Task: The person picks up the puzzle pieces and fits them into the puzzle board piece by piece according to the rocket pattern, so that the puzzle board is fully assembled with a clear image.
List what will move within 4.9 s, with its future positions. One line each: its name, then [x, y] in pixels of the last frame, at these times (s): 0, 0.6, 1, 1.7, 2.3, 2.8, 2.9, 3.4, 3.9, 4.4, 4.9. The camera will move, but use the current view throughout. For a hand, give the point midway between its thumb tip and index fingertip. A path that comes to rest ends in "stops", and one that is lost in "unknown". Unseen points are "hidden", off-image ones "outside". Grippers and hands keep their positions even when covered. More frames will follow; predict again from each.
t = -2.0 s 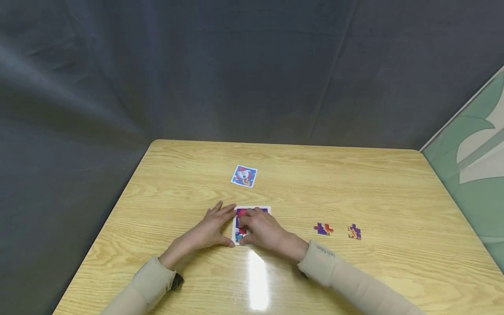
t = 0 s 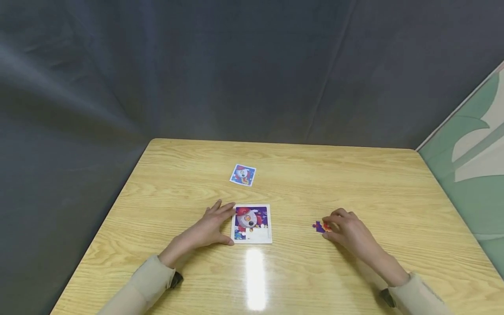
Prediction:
purple and red puzzle piece: [322, 227] [319, 225] [277, 230] [252, 233] stops
purple and yellow puzzle piece: [352, 230] [352, 230] [352, 230] [352, 230] [352, 230] [352, 230] [353, 230] [351, 226] [326, 230] [311, 235] [283, 231]
right hand: [329, 229] [327, 230] [286, 232] [260, 235] [271, 227] [356, 223] [360, 225] [355, 227] [329, 233] [313, 236] [285, 233]

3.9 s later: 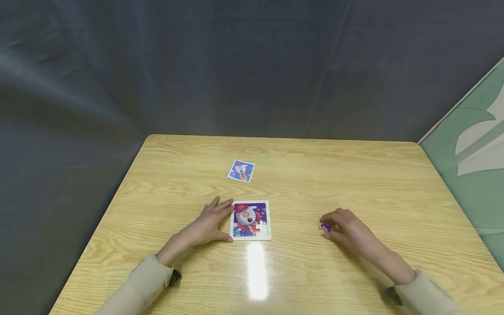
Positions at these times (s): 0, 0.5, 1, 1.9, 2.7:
purple and yellow puzzle piece: [325, 227] [310, 232] [281, 229] [262, 228] [261, 230]
right hand: [329, 229] [313, 233] [284, 230] [263, 228] [264, 231]

